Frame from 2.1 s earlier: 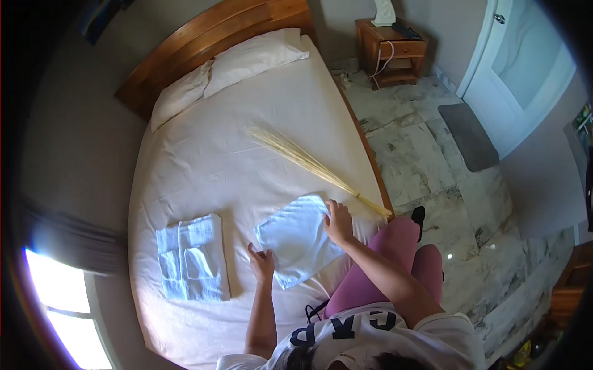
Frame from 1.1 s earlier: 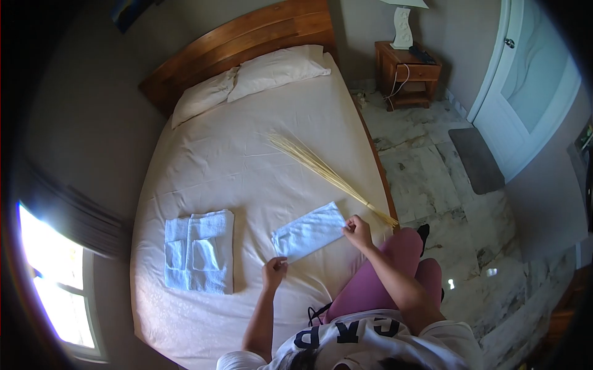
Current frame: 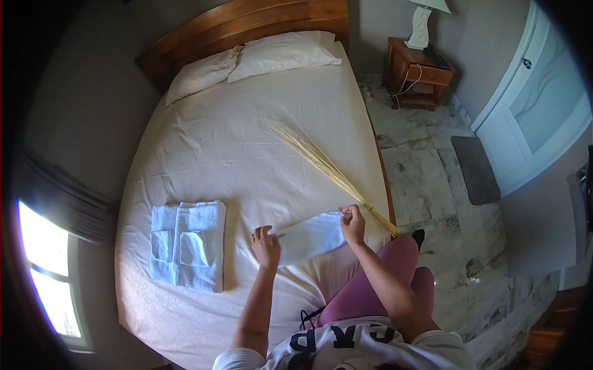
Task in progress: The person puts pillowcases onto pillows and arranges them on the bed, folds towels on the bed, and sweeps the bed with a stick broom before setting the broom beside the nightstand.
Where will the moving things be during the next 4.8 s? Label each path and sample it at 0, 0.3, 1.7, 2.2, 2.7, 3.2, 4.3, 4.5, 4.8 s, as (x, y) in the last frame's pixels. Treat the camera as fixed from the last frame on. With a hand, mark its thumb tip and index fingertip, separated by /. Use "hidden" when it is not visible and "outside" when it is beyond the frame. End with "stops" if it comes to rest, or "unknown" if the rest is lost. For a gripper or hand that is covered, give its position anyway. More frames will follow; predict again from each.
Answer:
small white towel: (309, 238) (306, 238) (311, 253) (316, 213) (322, 236) (327, 237) (324, 240) (323, 239) (322, 231)
left hand: (276, 235)/(273, 229) (323, 240)/(319, 223) (299, 227)/(304, 231) (302, 233)/(295, 236) (307, 231)/(296, 226) (311, 237)/(314, 231) (315, 229)/(311, 219) (313, 226)/(304, 218) (324, 237)/(322, 220)
right hand: (341, 216)/(345, 211) (340, 214)/(343, 209) (332, 240)/(334, 248) (337, 227)/(339, 229) (333, 225)/(344, 220) (338, 226)/(343, 221) (335, 225)/(339, 219) (335, 224)/(339, 218) (320, 236)/(322, 219)

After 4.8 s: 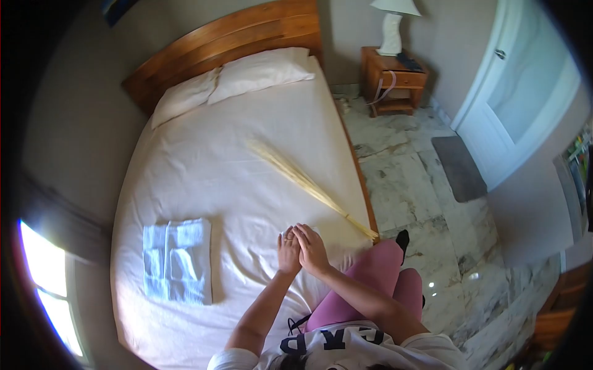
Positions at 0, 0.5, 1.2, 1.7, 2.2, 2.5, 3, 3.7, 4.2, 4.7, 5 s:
small white towel: (298, 240) (299, 241) (220, 270) (159, 256) (165, 262) (173, 258) (169, 261) stops
straw-colored stick broom: (313, 189) (313, 189) (313, 189) (313, 189) (313, 189) (313, 189) (307, 185) (333, 212) (358, 322) (375, 357) outside
left hand: (302, 246)/(298, 230) (289, 252)/(274, 236) (209, 277)/(207, 271) (151, 266)/(141, 261) (162, 273)/(146, 272) (178, 253)/(168, 246) (280, 242)/(263, 229) (378, 238)/(365, 219) (404, 312)/(397, 311) (408, 361)/(403, 360) (419, 360)/(417, 357)
right hand: (296, 245)/(296, 229) (306, 246)/(310, 227) (309, 255)/(311, 237) stops

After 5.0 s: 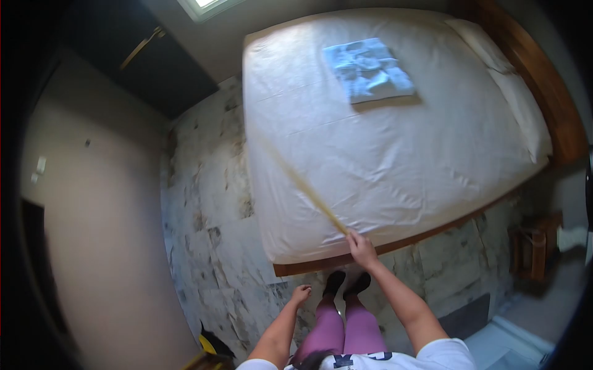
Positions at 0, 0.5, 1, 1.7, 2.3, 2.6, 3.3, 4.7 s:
straw-colored stick broom: (315, 198) (374, 217) (505, 243) (546, 181) (566, 176) (558, 184) (550, 193) (550, 183)
left hand: (310, 290)/(311, 288) (325, 261)/(324, 258) (464, 256)/(457, 256) (549, 205)/(547, 209) (548, 196)/(549, 192) (534, 177)/(533, 173) (525, 154)/(514, 149) (537, 185)/(525, 192)
right hand: (349, 236)/(348, 233) (383, 257)/(383, 254) (478, 283)/(471, 281) (526, 250)/(513, 250) (566, 184)/(563, 187) (558, 184)/(556, 186) (552, 183)/(549, 186) (551, 190)/(548, 192)

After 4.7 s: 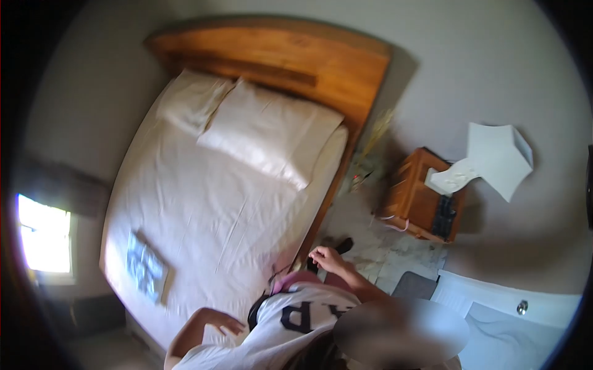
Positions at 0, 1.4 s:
left hand: (236, 332)/(243, 328) (353, 302)/(352, 295)
right hand: (311, 254)/(311, 257) (364, 315)/(366, 309)

